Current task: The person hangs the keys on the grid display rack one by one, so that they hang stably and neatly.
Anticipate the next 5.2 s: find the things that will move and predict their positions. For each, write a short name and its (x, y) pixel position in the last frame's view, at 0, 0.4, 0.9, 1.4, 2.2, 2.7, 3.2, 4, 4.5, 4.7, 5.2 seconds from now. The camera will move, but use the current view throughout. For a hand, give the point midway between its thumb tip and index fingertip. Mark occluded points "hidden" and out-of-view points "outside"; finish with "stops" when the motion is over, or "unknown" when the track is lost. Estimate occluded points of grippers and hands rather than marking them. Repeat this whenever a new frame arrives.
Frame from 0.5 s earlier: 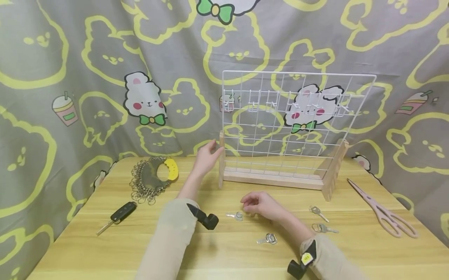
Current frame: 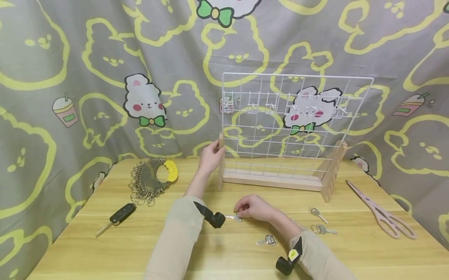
silver key with ring: (235, 218) (235, 219) (248, 203) (248, 152) (231, 123) (229, 117) stops
right hand: (236, 216) (239, 220) (246, 197) (248, 146) (230, 112) (228, 108) (231, 112) (256, 148) (267, 182) (267, 193) (264, 206)

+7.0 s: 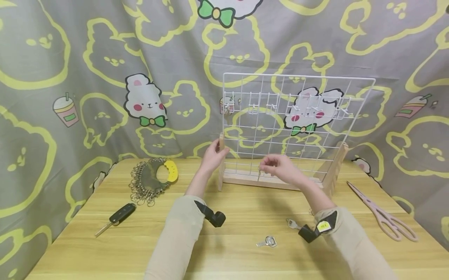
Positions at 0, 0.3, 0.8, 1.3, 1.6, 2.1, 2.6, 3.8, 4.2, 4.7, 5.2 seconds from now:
silver key with ring: (260, 173) (257, 155) (256, 126) (256, 119) stops
right hand: (261, 169) (258, 145) (255, 116) (257, 106) (257, 107) (256, 111) (262, 122) (289, 189) (292, 212) (290, 223) (290, 224)

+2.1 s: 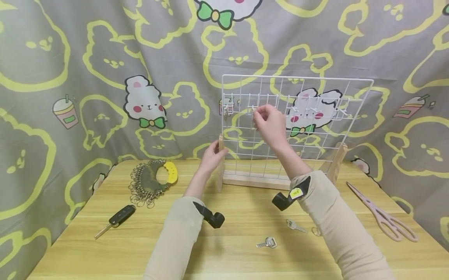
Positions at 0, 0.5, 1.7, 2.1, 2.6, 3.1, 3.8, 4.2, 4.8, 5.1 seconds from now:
silver key with ring: (294, 226) (294, 226) (294, 226) (294, 226) (290, 225) (291, 226) (286, 217) (282, 208) (284, 187) (286, 167)
right hand: (255, 112) (261, 123) (288, 190) (292, 212) (290, 224) (290, 224) (289, 216) (286, 205) (287, 182) (290, 161)

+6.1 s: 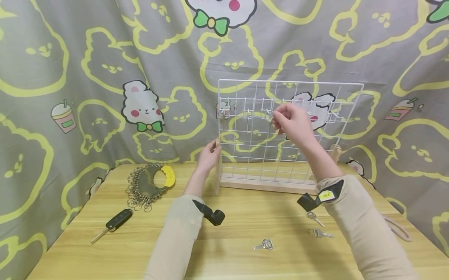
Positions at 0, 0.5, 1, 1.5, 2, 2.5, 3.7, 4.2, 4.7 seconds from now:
right hand: (275, 114) (274, 114) (274, 114) (274, 119) (275, 151) (269, 198) (265, 249) (267, 249) (269, 251)

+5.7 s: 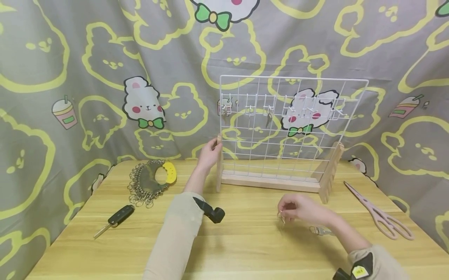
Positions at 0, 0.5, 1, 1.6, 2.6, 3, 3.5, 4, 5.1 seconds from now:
silver key with ring: (281, 219) (289, 182) (299, 149) (298, 124) (289, 122) stops
right hand: (282, 216) (290, 177) (298, 141) (302, 113) (296, 118) (301, 131) (310, 169) (313, 200) (310, 214)

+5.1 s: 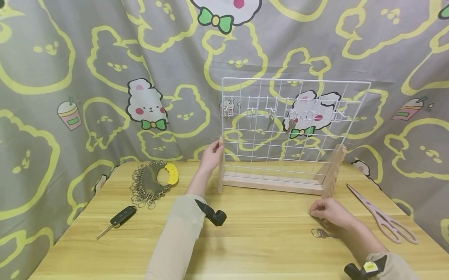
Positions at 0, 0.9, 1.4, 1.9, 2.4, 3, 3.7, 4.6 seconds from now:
silver key with ring: (316, 217) (307, 203) (314, 174) (322, 146) (320, 127) (313, 124) (308, 123) (308, 123)
right hand: (312, 216) (311, 198) (320, 168) (327, 137) (326, 118) (321, 115) (318, 122) (324, 178)

